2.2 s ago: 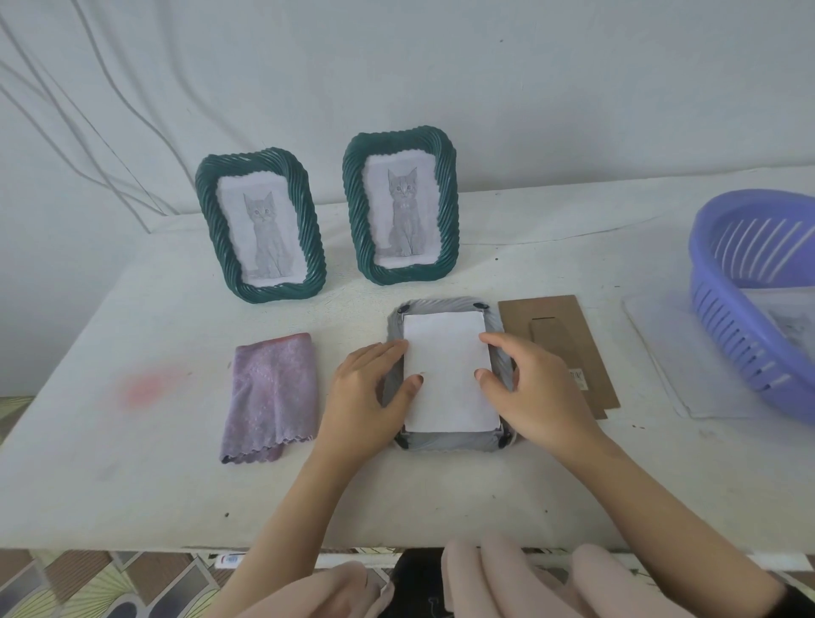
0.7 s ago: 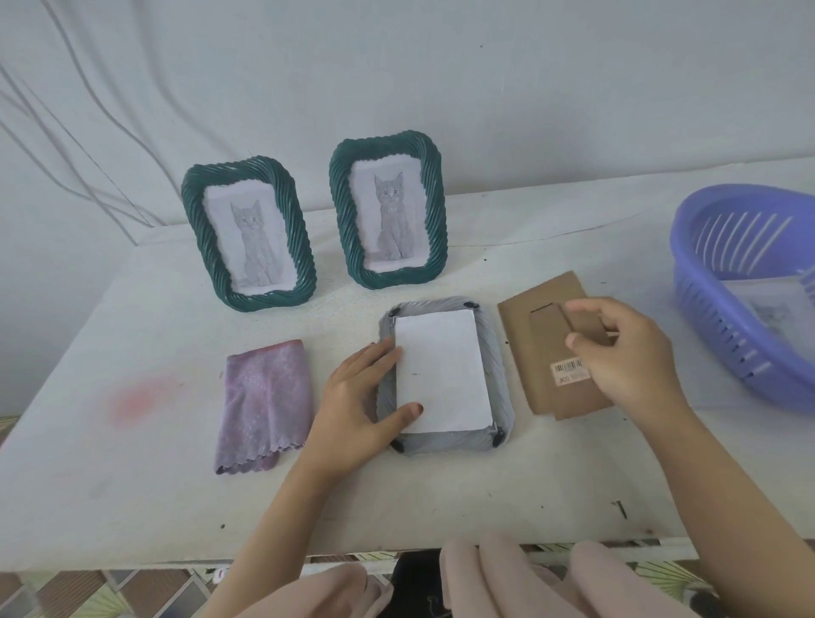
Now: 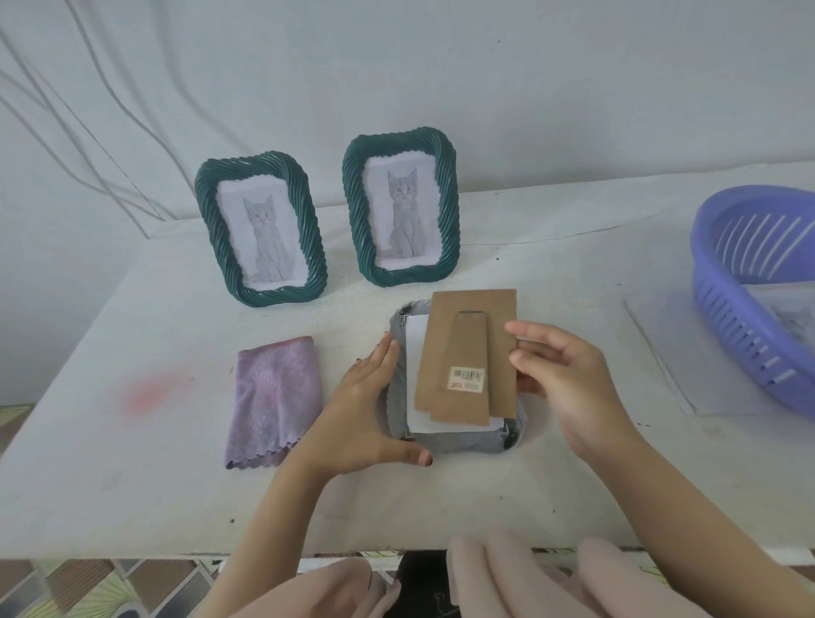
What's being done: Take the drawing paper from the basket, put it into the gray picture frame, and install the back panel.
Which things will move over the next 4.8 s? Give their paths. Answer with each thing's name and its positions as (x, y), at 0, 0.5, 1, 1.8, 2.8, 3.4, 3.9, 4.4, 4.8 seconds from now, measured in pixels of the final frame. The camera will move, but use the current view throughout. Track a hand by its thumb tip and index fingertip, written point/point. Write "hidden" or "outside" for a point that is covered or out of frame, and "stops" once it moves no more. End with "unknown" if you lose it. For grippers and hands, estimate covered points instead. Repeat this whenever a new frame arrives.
brown cardboard back panel: (467, 356) (450, 370) (449, 373) (453, 373) stops
left hand: (445, 463)/(399, 332) (441, 462)/(403, 334) (441, 459)/(408, 339) (434, 457)/(417, 373) (407, 403)/(407, 362) (426, 373)/(409, 322) (438, 353)/(400, 295) (435, 351)/(410, 294) (436, 351)/(410, 295)
right hand: (512, 354)/(504, 323) (488, 362)/(476, 334) (488, 363)/(480, 336) (491, 363)/(484, 334) (499, 375)/(485, 337) (463, 380)/(473, 317) (458, 394)/(490, 282) (460, 394)/(482, 289) (461, 391)/(480, 289)

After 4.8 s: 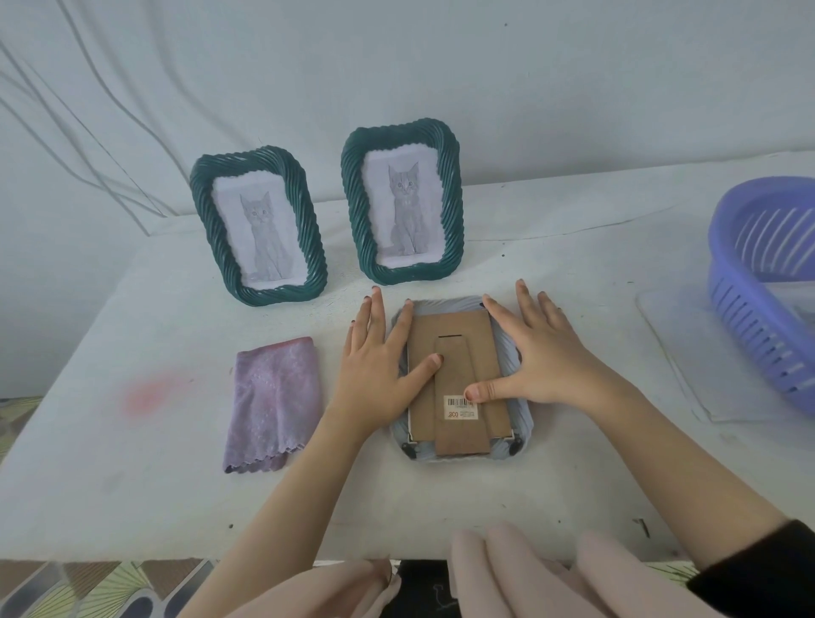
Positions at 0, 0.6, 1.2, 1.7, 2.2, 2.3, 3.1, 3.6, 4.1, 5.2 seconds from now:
left hand: (437, 354)/(411, 295) (439, 353)/(416, 304) (425, 357)/(413, 311) (425, 418)/(413, 349) (424, 420)/(425, 360) (423, 424)/(434, 381) (423, 440)/(435, 397) (420, 436)/(431, 392) (421, 438)/(433, 392) (466, 362)/(452, 353)
right hand: (463, 395)/(484, 288) (464, 394)/(479, 293) (485, 368)/(487, 296) (489, 369)/(495, 306) (484, 377)/(477, 318) (490, 397)/(473, 345) (502, 450)/(474, 386) (502, 449)/(482, 395) (512, 452)/(522, 422) (561, 332)/(529, 320)

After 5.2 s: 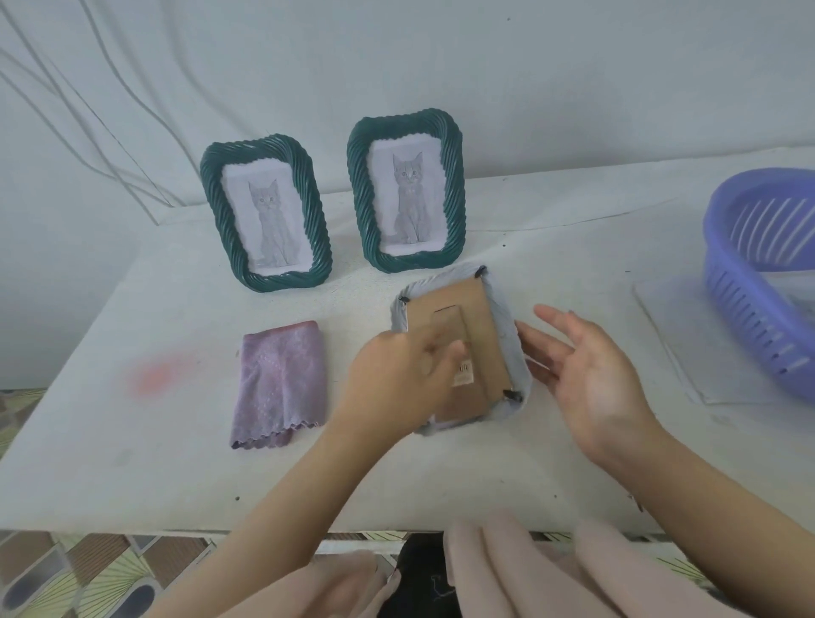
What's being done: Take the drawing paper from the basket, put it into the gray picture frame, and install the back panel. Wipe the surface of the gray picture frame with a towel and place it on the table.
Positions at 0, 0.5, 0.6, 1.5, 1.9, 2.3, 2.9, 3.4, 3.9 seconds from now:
gray picture frame: (460, 349) (427, 322) (446, 328) (449, 363) stops
purple towel: (279, 384) (279, 384) (279, 384) (287, 379) (315, 383) (421, 350) (461, 360) (439, 385) (453, 328)
left hand: (466, 339)/(454, 334) (428, 293)/(418, 307) (407, 308)/(408, 319) (279, 355)/(265, 311) (316, 349)/(304, 314) (408, 318)/(397, 280) (434, 428)/(403, 330) stops
right hand: (559, 313)/(528, 303) (545, 303)/(511, 293) (538, 316)/(515, 300) (489, 381)/(488, 319) (485, 371)/(482, 321) (433, 356)/(465, 261) (439, 391)/(450, 319) (421, 399)/(410, 352) (440, 327)/(435, 291)

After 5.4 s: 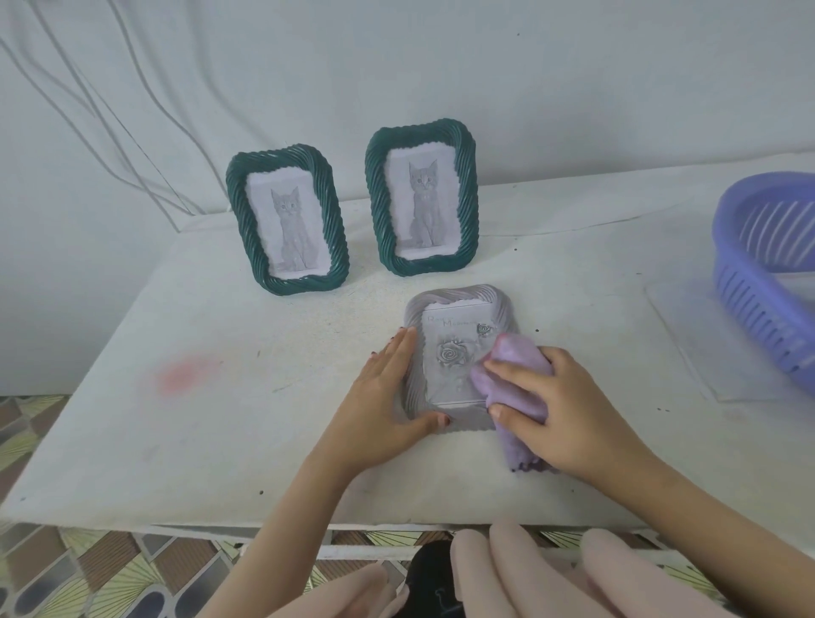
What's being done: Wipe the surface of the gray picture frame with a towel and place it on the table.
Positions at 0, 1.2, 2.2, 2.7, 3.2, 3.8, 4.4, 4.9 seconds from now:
gray picture frame: (460, 358) (466, 361) (524, 327) (566, 274) (568, 203) (571, 202) (571, 191) (577, 191)
purple towel: (517, 395) (309, 379) stops
left hand: (452, 414)/(416, 323) (410, 368)/(420, 329) (460, 355)/(469, 271) (495, 313)/(494, 221) (505, 235)/(510, 149) (509, 230)/(514, 148) (517, 221)/(516, 140) (520, 224)/(519, 153)
right hand: (489, 402)/(478, 359) (511, 369)/(513, 309) (609, 314)/(611, 266) (682, 213)/(660, 170) (682, 114)/(640, 105) (667, 147)/(636, 130) (673, 140)/(631, 128) (672, 144)/(658, 125)

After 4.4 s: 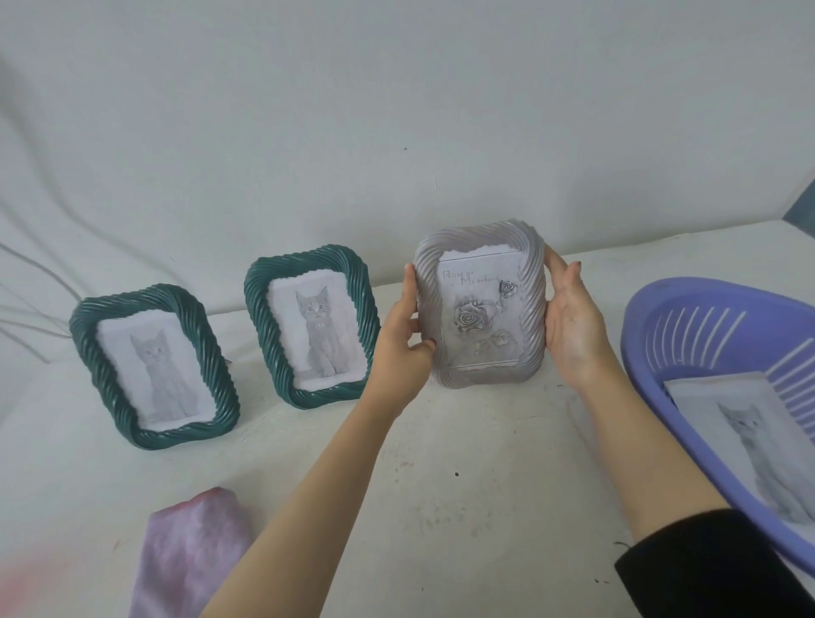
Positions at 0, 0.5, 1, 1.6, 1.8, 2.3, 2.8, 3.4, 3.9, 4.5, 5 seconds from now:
purple plastic basket: (745, 405) (745, 405) (745, 405) (745, 405) (810, 428) outside outside outside outside outside outside
stack of rose drawing papers: (644, 459) (644, 459) (644, 459) (644, 459) (644, 459) (644, 459) (650, 456) (655, 458) (650, 459) (585, 420) (766, 404)
left hand: (425, 343)/(409, 263) (428, 346)/(413, 277) (427, 364)/(409, 297) (549, 447)/(548, 398) (582, 438)/(567, 385) (599, 436)/(567, 367) (595, 437)/(585, 372) (595, 435)/(596, 377) (595, 440)/(599, 376) (565, 422)/(602, 384) (698, 399)/(782, 359)
right hand: (568, 259)/(527, 242) (562, 282)/(549, 250) (545, 306)/(552, 266) (715, 513)/(699, 432) (751, 536)/(722, 451) (806, 486)/(797, 401) outside (810, 485)/(813, 394) (806, 483)/(809, 392) (754, 507)/(740, 421) outside

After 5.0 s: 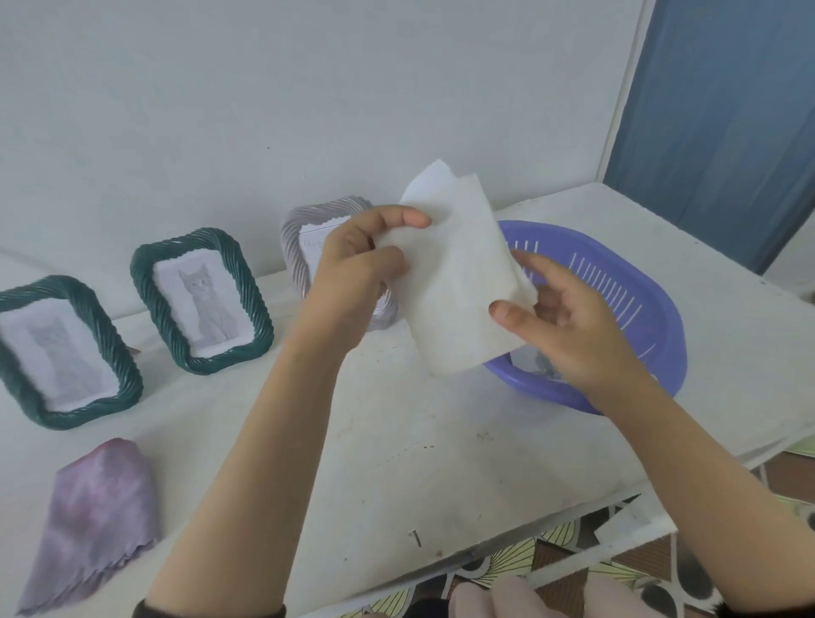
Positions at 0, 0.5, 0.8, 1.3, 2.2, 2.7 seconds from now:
purple plastic basket: (576, 316) (576, 316) (576, 316) (576, 316) (553, 315) (551, 317)
stack of rose drawing papers: (456, 270) (537, 267) (515, 286) (554, 296) (549, 336) (544, 338)
left hand: (403, 269)/(429, 230) (521, 236)/(525, 196) (486, 287)/(507, 246) (530, 299)/(541, 226) (519, 371)/(503, 329) (515, 359)/(496, 306)
right hand: (494, 301)/(503, 254) (572, 278)/(573, 230) (545, 298)/(543, 248) (584, 286)/(599, 219) (573, 319)/(565, 278) (548, 311)/(554, 289)

